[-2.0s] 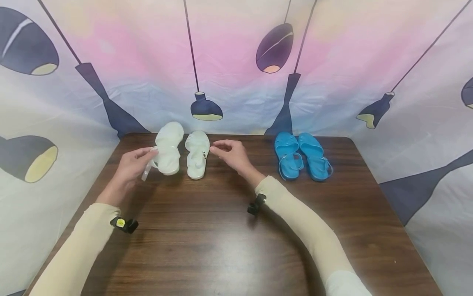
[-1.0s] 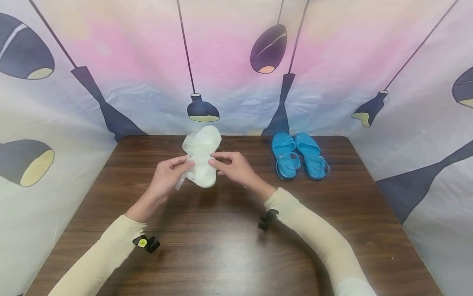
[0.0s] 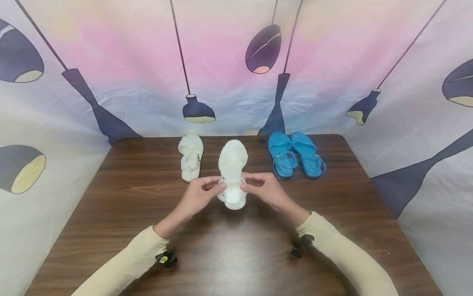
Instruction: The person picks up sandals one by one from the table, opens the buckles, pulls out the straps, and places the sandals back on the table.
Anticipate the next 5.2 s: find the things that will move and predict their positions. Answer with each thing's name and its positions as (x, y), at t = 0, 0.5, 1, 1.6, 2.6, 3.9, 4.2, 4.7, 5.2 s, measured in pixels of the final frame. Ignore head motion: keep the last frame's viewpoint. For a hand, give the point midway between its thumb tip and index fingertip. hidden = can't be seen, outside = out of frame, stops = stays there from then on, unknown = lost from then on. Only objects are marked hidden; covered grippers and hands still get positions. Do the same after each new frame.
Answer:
white sandal: (233, 174) (241, 185) (245, 192) stops
left hand: (219, 183) (228, 193) (232, 197) (231, 202) (229, 206) (226, 203) (226, 206) stops
right hand: (234, 182) (242, 192) (245, 198) (243, 189) (233, 201) stops

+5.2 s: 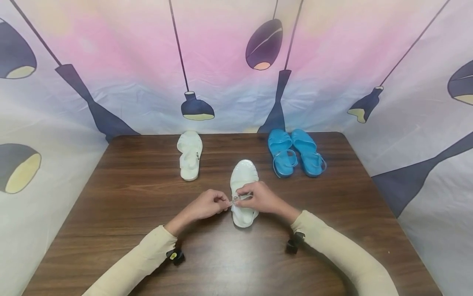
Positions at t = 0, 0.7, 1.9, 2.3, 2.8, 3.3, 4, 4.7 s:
left hand: (223, 205) (223, 205) (224, 205) (224, 204) (223, 202) (223, 197) (222, 184) (211, 192)

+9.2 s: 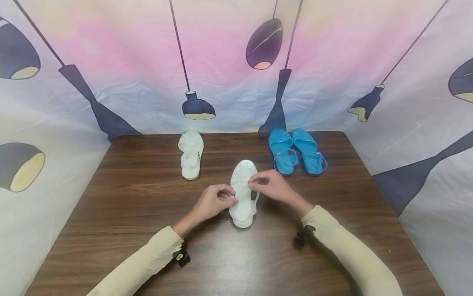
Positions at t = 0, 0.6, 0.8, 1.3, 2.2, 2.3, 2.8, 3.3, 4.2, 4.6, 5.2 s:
right hand: (242, 185) (235, 196) (236, 199) (238, 199) (239, 200) (240, 199) (243, 195) (243, 197) (249, 192) (250, 188) (241, 178)

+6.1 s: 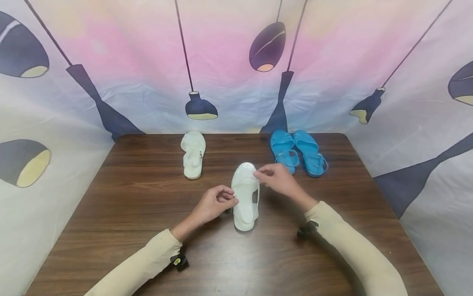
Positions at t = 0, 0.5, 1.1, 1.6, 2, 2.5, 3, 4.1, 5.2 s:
white sandal: (245, 197) (246, 196) (245, 196) (246, 197) (246, 193) (242, 182) (236, 163) (222, 153) (218, 155)
left hand: (230, 198) (228, 201) (233, 205) (234, 207) (232, 200) (228, 189) (223, 172) (211, 155) (208, 159)
right hand: (249, 175) (254, 197) (246, 206) (245, 207) (246, 199) (241, 188) (235, 172) (221, 156) (216, 158)

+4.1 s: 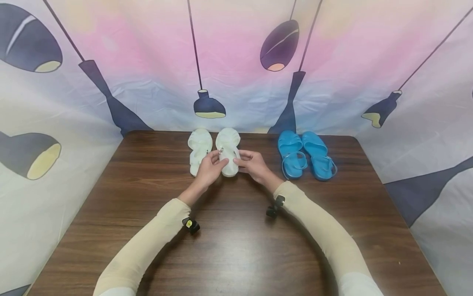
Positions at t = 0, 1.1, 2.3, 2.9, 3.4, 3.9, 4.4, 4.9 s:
left hand: (218, 154) (214, 158) (258, 152) (277, 151) (285, 153) (284, 156) (281, 156) (275, 158)
right hand: (228, 155) (222, 157) (285, 149) (294, 153) (294, 152) (293, 152) (292, 153) (287, 158)

